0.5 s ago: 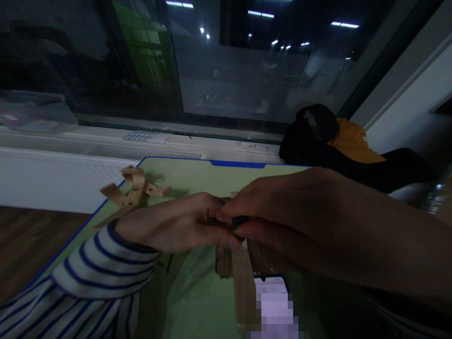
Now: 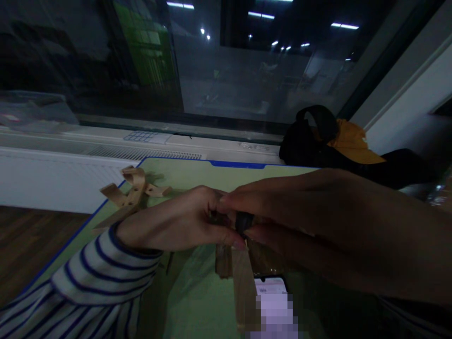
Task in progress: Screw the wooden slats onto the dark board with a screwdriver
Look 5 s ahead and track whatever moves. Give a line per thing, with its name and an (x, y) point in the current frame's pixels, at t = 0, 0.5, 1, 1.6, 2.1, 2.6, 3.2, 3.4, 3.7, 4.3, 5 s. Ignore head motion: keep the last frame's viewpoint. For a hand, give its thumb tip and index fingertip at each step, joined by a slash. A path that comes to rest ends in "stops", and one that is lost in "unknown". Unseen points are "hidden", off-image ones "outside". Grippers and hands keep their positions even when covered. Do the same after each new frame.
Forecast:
small black screwdriver: (244, 221) (237, 228) (242, 222) (244, 218) (239, 228) (243, 233) (246, 225) (247, 222) (241, 228) (242, 230) (245, 219)
right hand: (260, 234)/(241, 234) (255, 238)/(244, 237) (261, 222)/(240, 224) (256, 229)/(234, 225) (256, 240)/(250, 238) (264, 236)/(245, 239) (254, 240)/(251, 239) (257, 235)/(241, 231) (260, 237)/(243, 236) (256, 232)/(238, 235) (251, 237)/(235, 227)

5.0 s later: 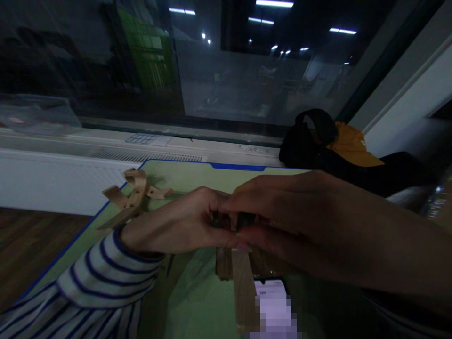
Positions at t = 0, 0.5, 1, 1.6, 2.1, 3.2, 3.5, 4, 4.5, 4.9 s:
small black screwdriver: (245, 221) (240, 231) (240, 236) (244, 224) hidden hidden (240, 232) stops
left hand: (250, 248)/(251, 242) (245, 245)/(242, 257) (249, 246)/(242, 255) (248, 248)/(248, 248) (248, 241)/(248, 259) (250, 250)/(249, 250) (246, 248)/(242, 256) (248, 250)/(242, 248) (250, 247)/(241, 264) (245, 249)/(248, 259)
right hand: (251, 239)/(235, 229) (251, 244)/(244, 238) (255, 238)/(240, 238) (246, 243)/(240, 231) (249, 237)/(239, 236) (249, 235)/(238, 232) (257, 235)/(238, 240) (253, 237)/(244, 237) (264, 238)/(251, 250) (257, 240)/(247, 247)

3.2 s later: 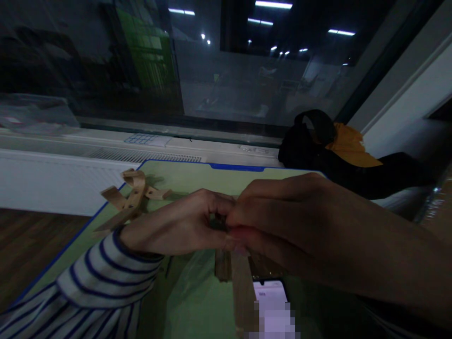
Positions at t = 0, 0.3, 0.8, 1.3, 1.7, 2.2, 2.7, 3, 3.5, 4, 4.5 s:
small black screwdriver: hidden (239, 234) (241, 232) (241, 231) (241, 231) (242, 231) (241, 228) (240, 227) (238, 227) (236, 226) (247, 225)
left hand: (249, 252)/(248, 252) (246, 249)/(241, 257) (247, 251)/(242, 250) (249, 249)/(240, 265) (245, 250)/(247, 261) (248, 248)/(247, 247) (245, 244)/(247, 248) (218, 226)/(234, 231) (226, 225)/(242, 222) (225, 227)/(241, 223) (238, 243)/(242, 233)
right hand: (248, 236)/(237, 233) (256, 237)/(237, 242) (253, 238)/(243, 238) (263, 239)/(250, 251) (257, 242)/(246, 249) (259, 233)/(236, 232) (257, 231)/(242, 236) (272, 232)/(250, 244) unknown

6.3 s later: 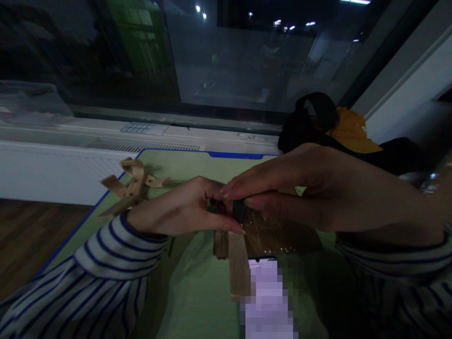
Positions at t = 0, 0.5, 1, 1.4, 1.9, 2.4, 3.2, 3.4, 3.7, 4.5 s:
small black screwdriver: (239, 210) (239, 214) (237, 213) (238, 212) (237, 212) (237, 213) (229, 214) (229, 210) (231, 209) (237, 208)
left hand: (242, 230)/(232, 222) (215, 207)/(224, 202) (220, 227)/(229, 215) (218, 258)/(227, 244) (219, 273)/(231, 256) (225, 273)/(231, 257) (223, 249)/(231, 245) (222, 249)/(230, 246) (222, 250)/(230, 247) (224, 251)/(233, 248)
right hand: (255, 205)/(219, 198) (252, 208)/(223, 207) (250, 227)/(230, 216) (245, 224)/(230, 214) (250, 217)/(227, 210) (249, 217)/(231, 212) (240, 216)/(228, 212) (240, 214)/(227, 208) unknown

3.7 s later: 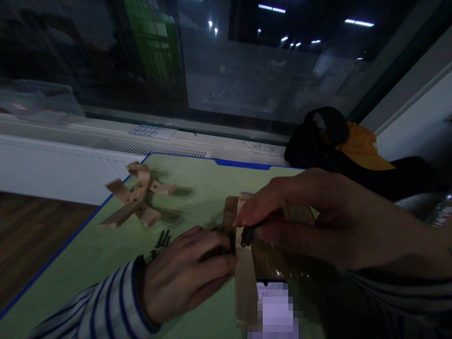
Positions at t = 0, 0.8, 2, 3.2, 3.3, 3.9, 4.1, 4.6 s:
small black screwdriver: (249, 233) (256, 232) (250, 234) (255, 231) (252, 231) (254, 236) (257, 236) (259, 242)
left hand: (228, 270)/(237, 268) (230, 272)/(241, 269) (229, 272)/(241, 270) (232, 273)/(245, 271) (232, 273)/(245, 272) (231, 276)/(245, 273) (231, 274)/(245, 272) (233, 249)/(239, 230)

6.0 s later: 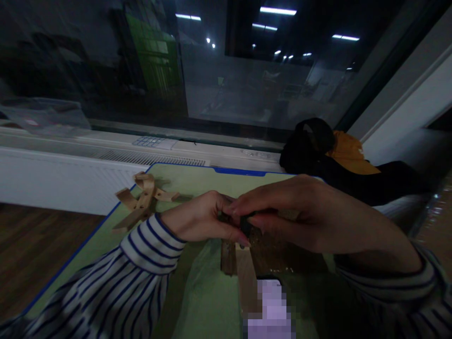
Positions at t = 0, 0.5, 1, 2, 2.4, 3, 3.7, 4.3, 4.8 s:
small black screwdriver: (246, 224) (250, 222) (250, 236) (249, 233) (247, 225) (245, 230) (249, 221) (248, 225) (250, 231)
left hand: (249, 244)/(241, 238) (251, 248)/(245, 235) (253, 253)/(247, 244) (249, 249)/(247, 248) (247, 247)/(245, 243) (249, 247)/(240, 255) (247, 244)/(243, 248) (247, 245)/(241, 250) (252, 247)/(239, 246)
right hand: (255, 226)/(235, 219) (251, 239)/(245, 228) (264, 241)/(241, 238) (261, 235)/(242, 236) (249, 238)/(238, 232) (248, 240)/(239, 234) (247, 231)/(238, 229) (252, 237)/(240, 233) (261, 235)/(244, 235)

